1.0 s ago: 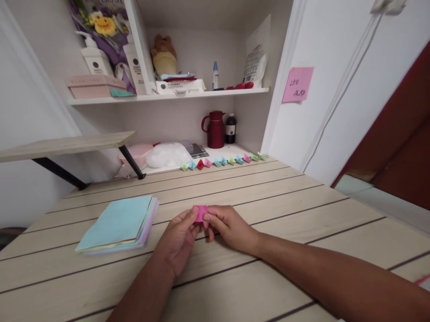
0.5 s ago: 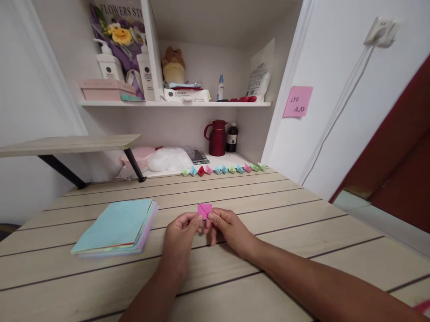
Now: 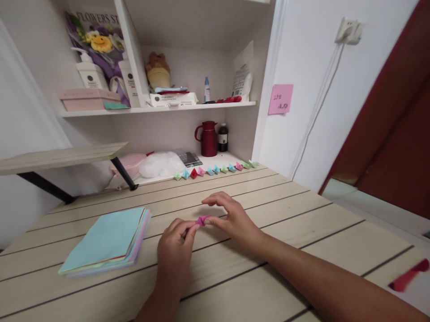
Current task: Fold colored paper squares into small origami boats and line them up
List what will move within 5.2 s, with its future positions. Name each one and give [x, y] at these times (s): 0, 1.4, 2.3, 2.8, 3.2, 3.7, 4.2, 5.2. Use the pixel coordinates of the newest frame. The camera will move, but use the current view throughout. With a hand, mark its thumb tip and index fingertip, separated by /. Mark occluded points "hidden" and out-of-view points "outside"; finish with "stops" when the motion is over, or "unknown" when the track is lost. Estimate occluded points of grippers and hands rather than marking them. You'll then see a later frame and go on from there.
magenta folded origami paper: [202, 220] [205, 232] [199, 227] [207, 231] [209, 227] [206, 225] [202, 229] [205, 232]
left hand: [197, 226]/[200, 228] [203, 229]/[203, 234] [203, 228]/[203, 222] [202, 227]/[202, 229] [201, 226]/[196, 219] [198, 227]/[199, 223] [199, 225]/[201, 227] [200, 228]/[202, 231]
right hand: [204, 220]/[204, 207] [207, 225]/[206, 230] [209, 223]/[206, 226] [208, 223]/[207, 230] [209, 219]/[208, 223] [208, 224]/[209, 225] [206, 226]/[203, 221] [208, 226]/[205, 230]

